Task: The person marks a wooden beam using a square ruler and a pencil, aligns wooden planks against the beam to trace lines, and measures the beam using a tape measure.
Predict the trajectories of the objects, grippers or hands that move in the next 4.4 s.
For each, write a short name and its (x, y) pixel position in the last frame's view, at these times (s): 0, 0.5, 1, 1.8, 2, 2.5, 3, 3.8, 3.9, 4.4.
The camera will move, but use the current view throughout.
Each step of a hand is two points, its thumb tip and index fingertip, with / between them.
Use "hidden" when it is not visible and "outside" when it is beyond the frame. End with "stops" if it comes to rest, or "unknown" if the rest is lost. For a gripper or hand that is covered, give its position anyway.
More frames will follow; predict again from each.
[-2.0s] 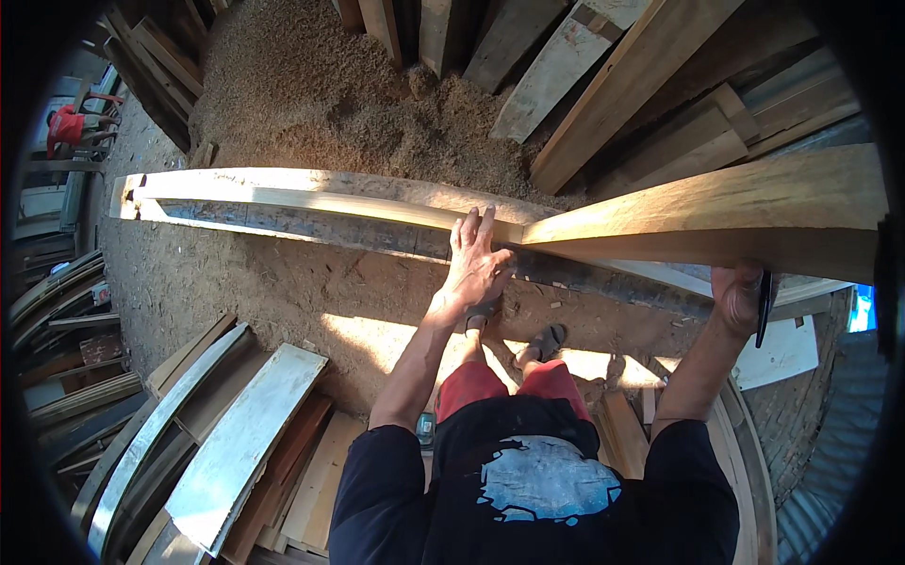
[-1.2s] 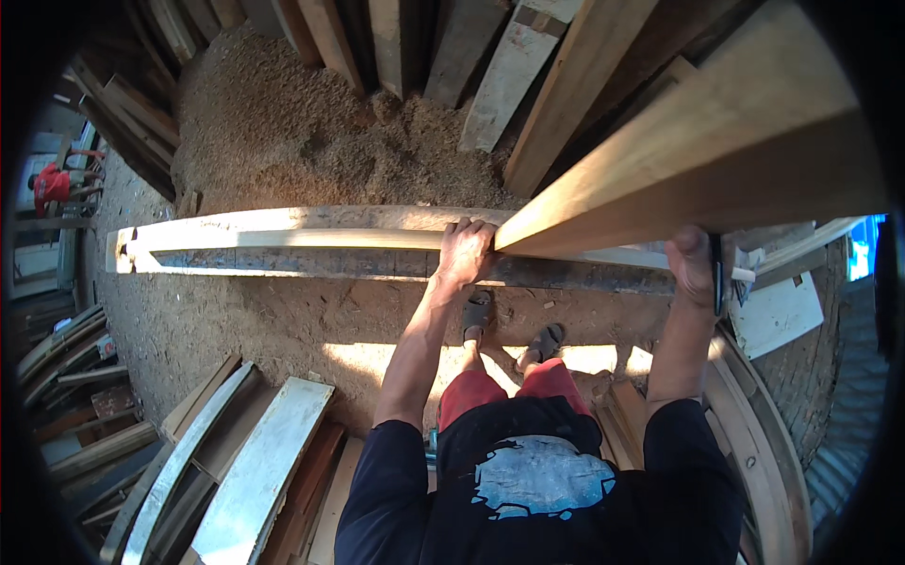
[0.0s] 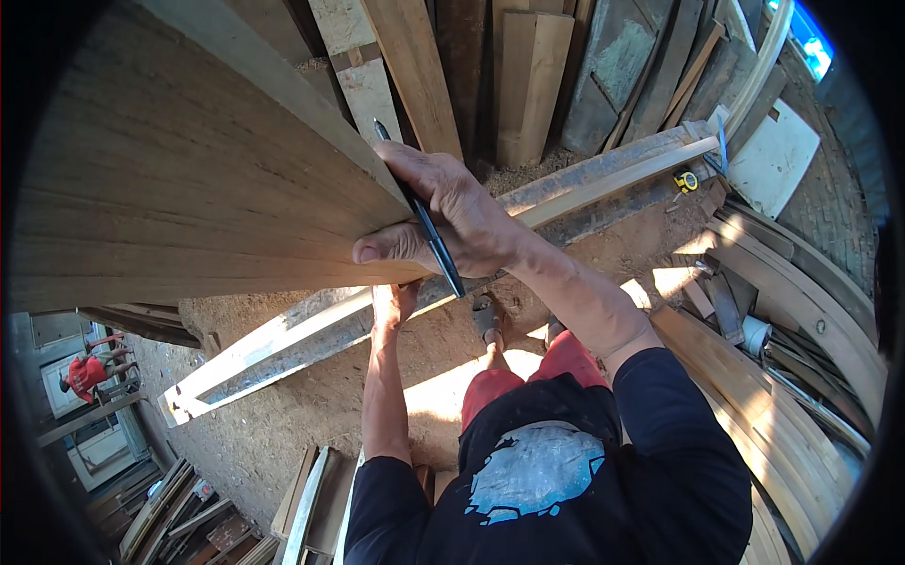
black pen: (423, 216) (428, 218) (425, 221) (475, 265) (478, 264) (476, 266) (476, 267) (467, 215) (428, 221) (442, 249)
wide light-brown wooden plank: (254, 198) (259, 201) (256, 208) (336, 151) (344, 147) (344, 148) (361, 140) (357, 131) (334, 140) (321, 146)
right hand: (362, 273)/(350, 190) (365, 280)/(354, 190) (363, 281)/(353, 197) (463, 266)/(452, 242) (468, 265)/(455, 238) (464, 264)/(452, 237) (464, 262)/(456, 241) (390, 246)/(383, 135) (352, 231)/(359, 148) (364, 251)/(369, 167)

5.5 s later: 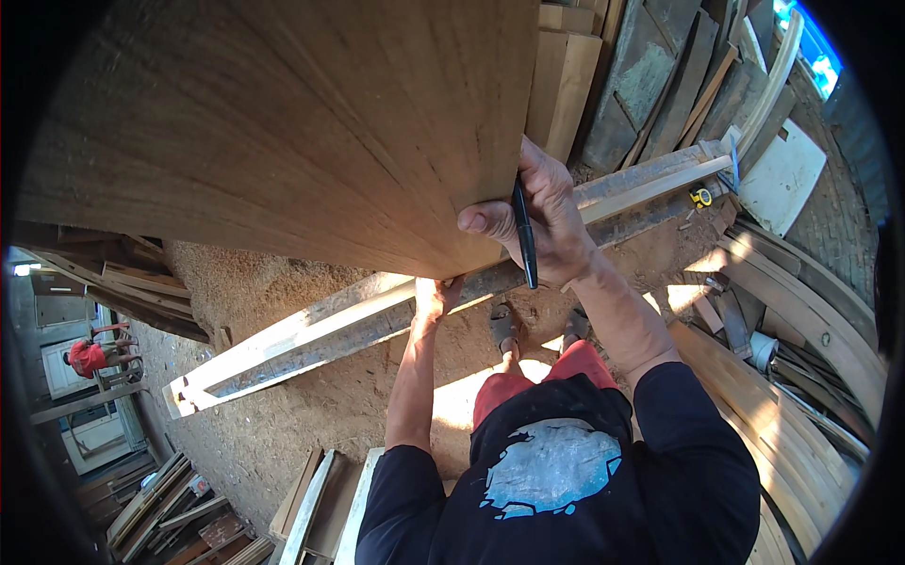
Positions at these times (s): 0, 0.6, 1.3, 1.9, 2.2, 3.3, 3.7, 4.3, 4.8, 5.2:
black pen: (523, 229) (515, 202) (525, 215) (526, 222) (523, 224) (515, 204) (505, 215) (572, 203) (719, 294) (696, 329)
wide light-brown wooden plank: (346, 141) (327, 92) (375, 90) (378, 92) (375, 97) (323, 84) (322, 39) (463, 21) (708, 233) (653, 316)
left hand: (463, 275)/(459, 263) (461, 273)/(457, 258) (461, 276)/(459, 263) (461, 274)/(457, 259) (462, 273)/(458, 261) (460, 269)/(458, 259) (454, 276)/(453, 267) (460, 266)/(453, 250) (456, 298)/(438, 280) (532, 270)/(538, 243)
right hand: (455, 229)/(458, 154) (451, 212)/(451, 152) (464, 215)/(462, 161) (464, 214)/(462, 160) (462, 217)/(460, 163) (456, 201)/(457, 151) (453, 219)/(451, 171) (542, 185)/(520, 135) (742, 269)/(718, 226) (682, 335)/(672, 325)

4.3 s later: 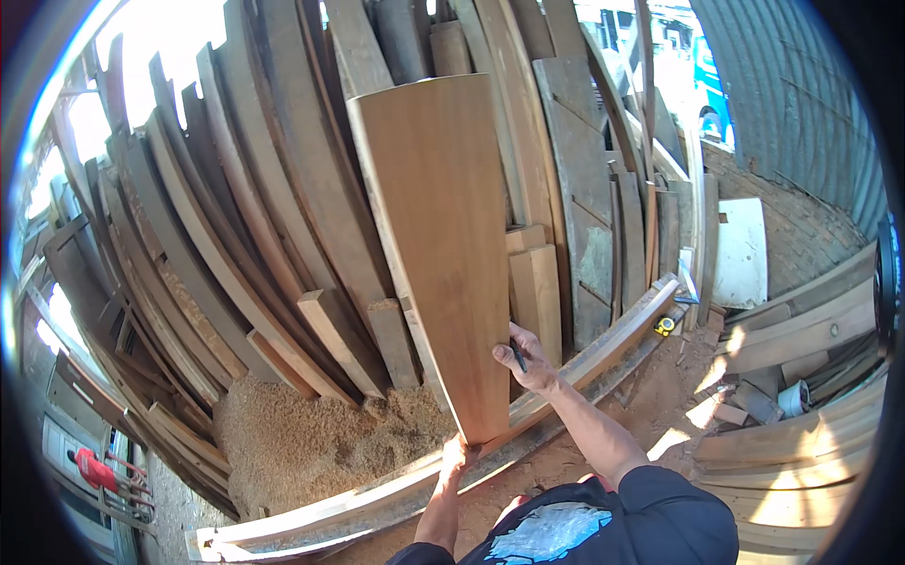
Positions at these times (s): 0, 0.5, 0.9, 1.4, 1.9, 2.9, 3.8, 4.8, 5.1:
black pen: (518, 356) (669, 375) (681, 415) (688, 450) (692, 474) (779, 490) hidden (706, 469) (701, 477)
wide light-brown wooden plank: (450, 268) (643, 340) (642, 422) (687, 438) (720, 431) (792, 438) (803, 418) stops
wide light-brown wooden plank: (756, 448) (756, 448) (756, 448) (756, 448) (756, 448) (756, 448) (760, 450) (690, 455) (680, 462)
left hand: (481, 444)/(474, 433) (477, 459)/(463, 449) (524, 419)/(530, 405) (652, 441)/(652, 420) (705, 439)/(699, 422) (663, 461)/(659, 452) (648, 451)/(641, 447) (716, 444)/(710, 450) (706, 450)/(701, 457)
right hand: (495, 349)/(485, 330) (672, 346)/(651, 332) (684, 432)/(676, 432) (683, 471)/(672, 473) (692, 462)/(687, 469) (779, 484)/(790, 486) (792, 450)/(807, 446) (705, 461)/(722, 453) (694, 472)/(714, 460)

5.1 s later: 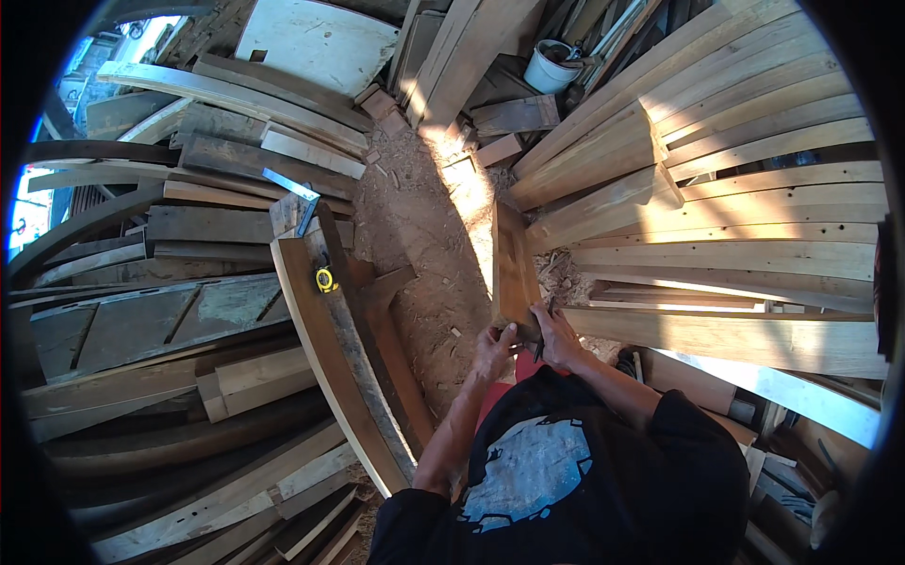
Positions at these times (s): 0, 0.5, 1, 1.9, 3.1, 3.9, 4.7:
black pen: (542, 340) (600, 218) (626, 166) (570, 319) hidden hidden hidden
wide light-brown wooden plank: (513, 277) (508, 277) (505, 271) (493, 283) (500, 288) (490, 285) (515, 186)
wide light-brown wooden plank: (587, 160) (587, 160) (584, 165) (540, 259) (542, 271) (545, 273) (548, 332)
left hand: (514, 324)/(518, 324) (507, 318)/(507, 319) (499, 311)/(500, 310) (487, 324)/(488, 318) (493, 346)/(497, 340) (477, 335)/(480, 330) (525, 190)/(493, 180)
right hand: (530, 343)/(536, 307) (581, 221)/(602, 190) (621, 159)/(639, 143) (564, 321)/(564, 290) (562, 289)/(555, 303) (570, 288)/(560, 306) (570, 339)/(561, 361)

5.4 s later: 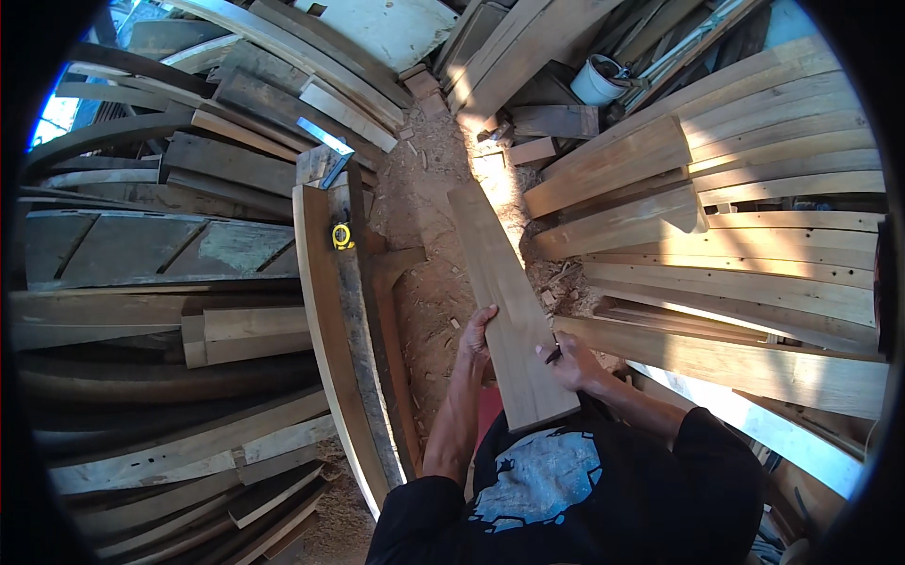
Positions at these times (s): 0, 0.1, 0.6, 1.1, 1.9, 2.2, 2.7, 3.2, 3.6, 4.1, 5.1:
black pen: (554, 353) (536, 365) (447, 295) (420, 324) (383, 356) (385, 357) (389, 358) (392, 359) (394, 366) (397, 390) (397, 361)
wide light-brown wooden plank: (506, 308) (488, 298) (384, 298) (402, 382) (397, 455) (396, 446) (403, 444) (391, 464) (386, 455) stops
left hand: (494, 306)/(506, 302) (474, 305)/(488, 299) (376, 394)/(398, 356) (398, 479)/(419, 446) (376, 521)/(404, 513) (364, 529)/(388, 515) (365, 532)/(388, 509) (392, 540)/(420, 531) (402, 552)/(399, 521) (411, 539)/(405, 518) (406, 544)/(397, 531)
right hand: (540, 348)/(550, 347) (517, 358)/(523, 344) (439, 281)/(408, 282) (405, 309)/(382, 325) (357, 355)/(345, 365) (358, 363)/(346, 373) (363, 363)/(349, 372) (367, 361)/(354, 367) (382, 371)/(403, 367) (372, 396)/(373, 368) (375, 367)/(383, 360)

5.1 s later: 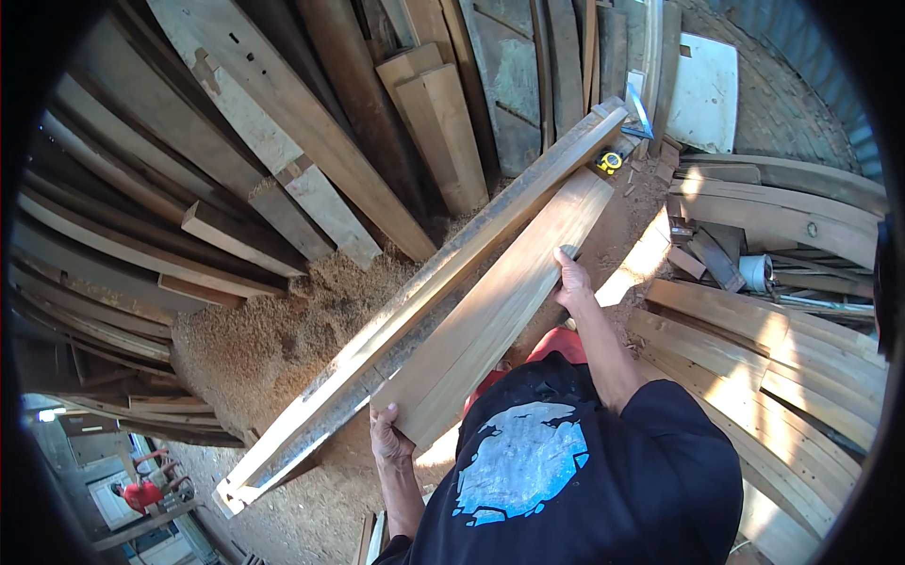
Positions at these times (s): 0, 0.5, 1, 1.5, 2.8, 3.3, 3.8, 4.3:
black pen: (568, 260) (556, 267) (554, 275) (561, 273) (563, 268) (575, 293) (548, 263) (470, 186)
wide light-brown wooden plank: (495, 311) (504, 323) (482, 316) (487, 316) (506, 344) (504, 336) (512, 322) (555, 229)
left hand: (393, 407)/(389, 386) (429, 395)/(436, 397) (435, 404)/(452, 416) (447, 407)/(464, 420) (451, 431)/(429, 404) (439, 420)/(437, 395) (420, 410)/(410, 379) (468, 352)/(497, 351)
right hand: (557, 244)/(548, 250) (541, 261)/(549, 262) (547, 257)/(520, 255) (554, 258)/(533, 255) (551, 275)/(548, 281) (586, 278)/(572, 290) (569, 269)/(565, 259) (593, 203)/(503, 177)

